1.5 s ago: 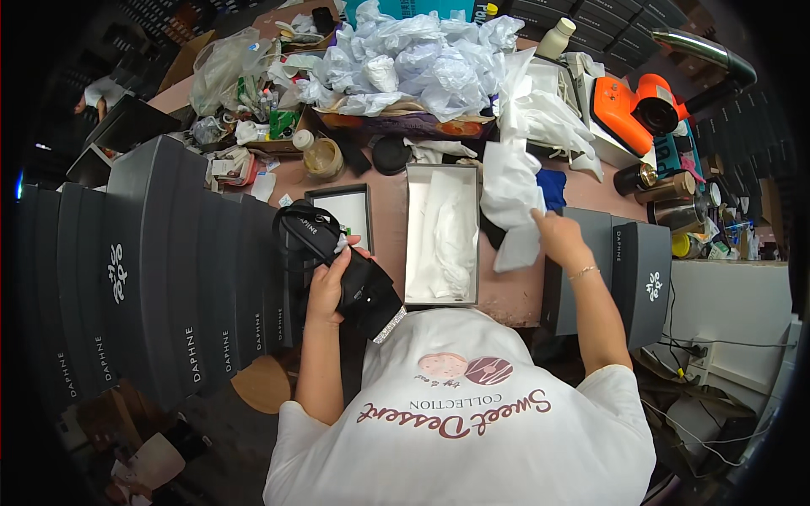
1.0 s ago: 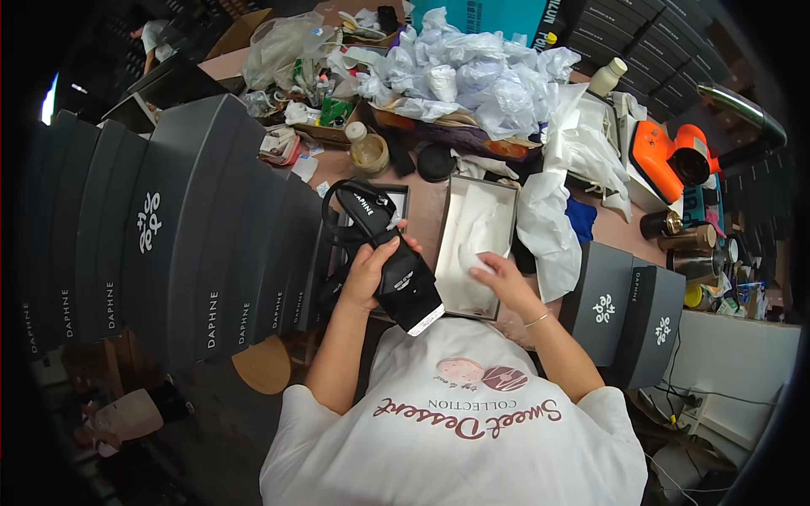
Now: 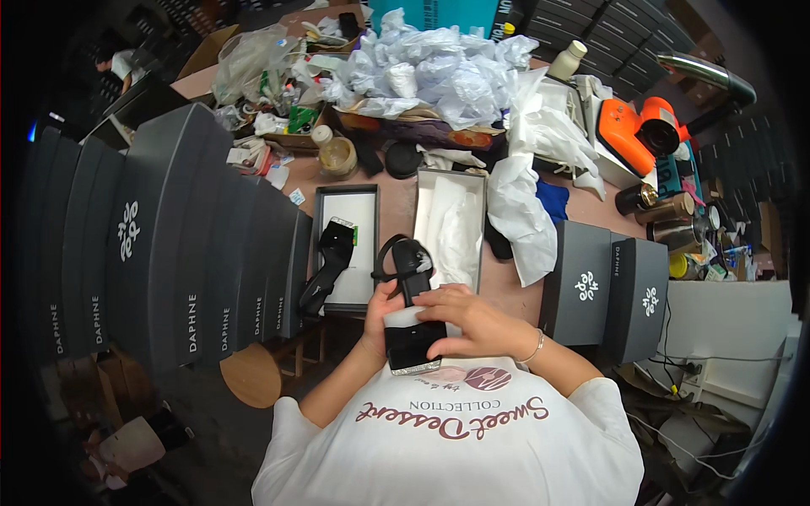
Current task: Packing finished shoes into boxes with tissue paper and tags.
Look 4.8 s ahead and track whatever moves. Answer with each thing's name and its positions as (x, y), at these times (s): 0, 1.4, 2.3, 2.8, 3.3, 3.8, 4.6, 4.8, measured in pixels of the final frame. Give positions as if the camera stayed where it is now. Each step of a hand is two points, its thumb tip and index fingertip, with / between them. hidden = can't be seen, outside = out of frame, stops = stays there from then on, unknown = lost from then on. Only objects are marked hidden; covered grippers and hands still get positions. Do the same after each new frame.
black ankle-strap sandal: (413, 304) (417, 297) (413, 289) (437, 268) (593, 286) stops
white tissue shoe bag: (521, 219) (521, 219) (521, 219) (521, 219) (521, 219) (521, 219) (519, 210) (484, 221)
crumpled white tissue sheet: (452, 234) (452, 234) (452, 234) (452, 234) (456, 245) (399, 219) (468, 254) hidden
small white buckle wrapper: hidden hidden hidden hidden (608, 289) (582, 276) stops
left hand: (393, 280)/(431, 280) (412, 281)/(435, 290) (406, 255)/(427, 265) (448, 234)/(458, 254) (459, 265)/(459, 241) (378, 212)/(367, 201) (445, 280)/(451, 258) (449, 264)/(429, 231)
right hand: (433, 353)/(426, 318) (427, 338)/(403, 312) (444, 317)/(428, 291) (450, 323)/(448, 291) (575, 311)/(586, 294) (424, 247)/(427, 228) (536, 230)/(537, 217) (492, 254)/(486, 244)

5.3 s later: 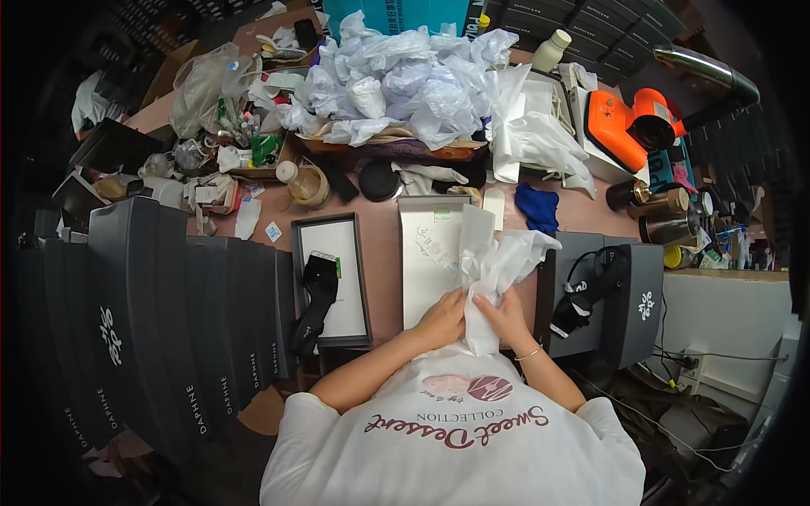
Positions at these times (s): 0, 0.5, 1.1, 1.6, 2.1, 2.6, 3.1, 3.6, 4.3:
black ankle-strap sandal: (316, 301) (318, 295) (326, 282) (445, 282) (447, 276) stops
white tissue shoe bag: (496, 272) (442, 255) (421, 259) stops
small white buckle wrapper: hidden hidden hidden hidden (379, 338) (401, 340) (400, 331) (436, 311) (437, 313)
left hand: (465, 320)/(475, 279) (323, 309)/(309, 298) (318, 275)/(349, 262) (417, 313)/(416, 289) (387, 321)/(403, 316) (401, 336)/(411, 340) (397, 330)/(403, 331) (434, 307)/(444, 299) (435, 311)/(439, 298)
right hand: (476, 301)/(488, 277) (429, 291)/(433, 270) (418, 336)/(415, 292) (441, 315)/(455, 273) (442, 300)/(456, 271) (421, 330)/(426, 323) (450, 310)/(451, 303) (449, 318)/(444, 321) (452, 314)/(450, 325)

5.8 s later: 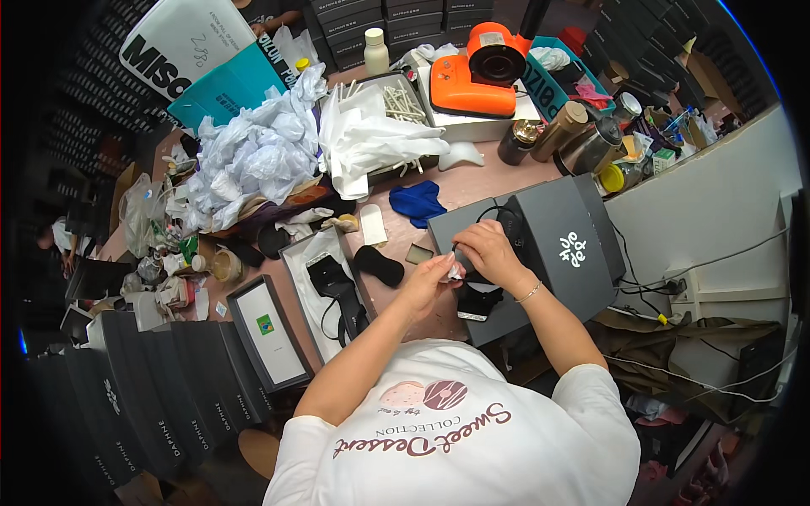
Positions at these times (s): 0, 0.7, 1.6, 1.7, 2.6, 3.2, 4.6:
black ankle-strap sandal: (487, 281) (487, 281) (494, 264) (492, 264) (484, 263) (484, 263) hidden
black ankle-strap sandal: (340, 296) (340, 296) (340, 296) (340, 296) (344, 288) (358, 289) (336, 289)
small white buckle wrapper: (456, 269) (461, 332) hidden hidden hidden hidden hidden
left hand: (447, 251)/(458, 267) (463, 316)/(459, 333) (558, 372)/(552, 367) (559, 367)/(551, 361) (313, 335)/(321, 333) (292, 203)/(279, 166) (255, 147)/(259, 139)
right hand: (464, 248)/(460, 240) (473, 223)/(470, 218) (492, 229)/(482, 231) (489, 233)/(481, 233) (356, 343)/(340, 312) (370, 346)/(360, 330) (293, 189)/(285, 185)

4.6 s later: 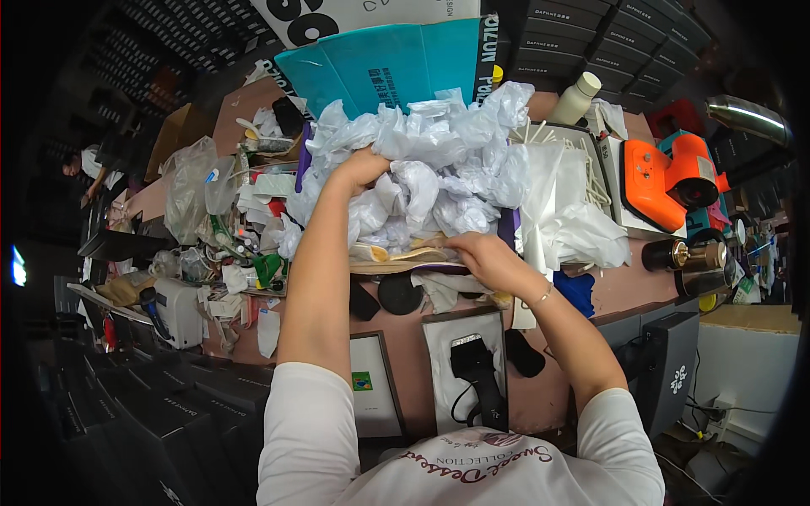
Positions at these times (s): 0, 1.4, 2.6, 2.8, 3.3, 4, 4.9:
heap of crumpled white stuffing paper: (411, 171) (415, 174) (396, 174) (389, 176) (413, 180) (397, 178) (409, 173)
left hand: (398, 161)/(399, 147) (384, 162)/(387, 159) (449, 216)/(445, 196) (440, 253)/(437, 197) (360, 224)/(330, 175) (442, 205)/(432, 194) (459, 207)/(447, 191)
right hand: (462, 253)/(449, 242) (499, 179)/(490, 169) (426, 230)/(414, 178) (450, 242)/(434, 189) (453, 239)/(443, 194) (421, 247)/(393, 222) (384, 223)/(368, 207)

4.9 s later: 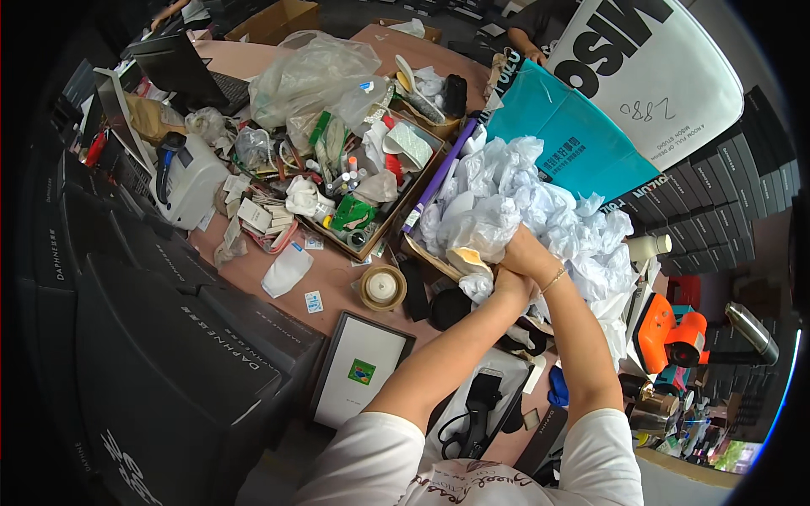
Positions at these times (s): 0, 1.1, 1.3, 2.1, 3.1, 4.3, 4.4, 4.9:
heap of crumpled white stuffing paper: (521, 221) (530, 224) (533, 224) (565, 338) stops
left hand: (532, 271)/(530, 253) (529, 280)/(529, 272) (524, 275)/(521, 270) (484, 190)/(510, 157) outside outside outside outside
right hand: (485, 248)/(480, 226) (458, 231)/(459, 209) (451, 237)/(450, 235) (455, 477)/(452, 472) outside outside outside outside

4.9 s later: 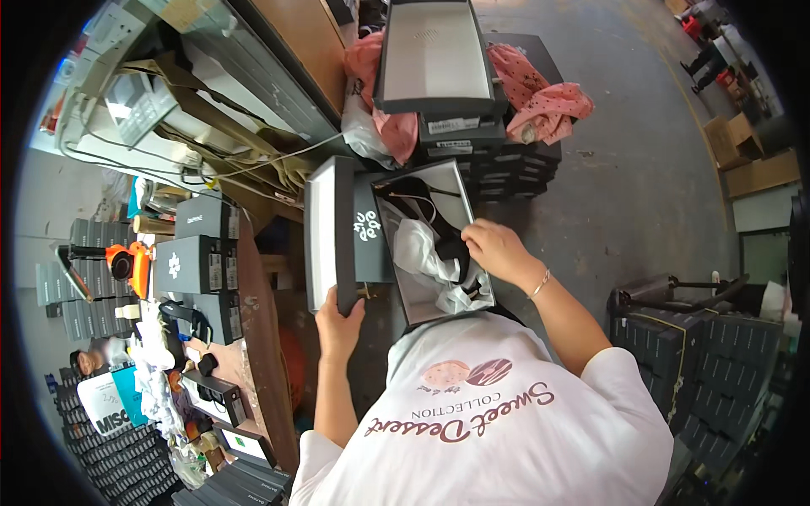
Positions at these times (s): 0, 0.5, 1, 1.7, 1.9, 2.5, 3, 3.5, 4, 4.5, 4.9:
dark grey shoebox lid with white logo: (330, 234) (338, 266) (345, 239) stops
black sandal in a white bag: (433, 263) (423, 264) (440, 246) (404, 266) (390, 268) (433, 265) (428, 280) (426, 257) stops
left hand: (359, 301)/(346, 290) (366, 311)/(355, 306) (420, 279)/(430, 263) (389, 284)/(398, 269) (374, 269)/(376, 254) (439, 304)/(440, 294) (387, 281)/(394, 283) (405, 296)/(402, 299) (412, 281)/(408, 275) (419, 312)/(426, 287) (424, 296)/(427, 280)
right hand: (471, 241)/(469, 237) (432, 275)/(420, 244) (461, 226)/(464, 212) (458, 235)/(450, 229) (464, 236)/(446, 204) (456, 257)/(456, 252) (457, 291)/(437, 290) (421, 257)/(425, 253) (413, 264)/(417, 257) stops

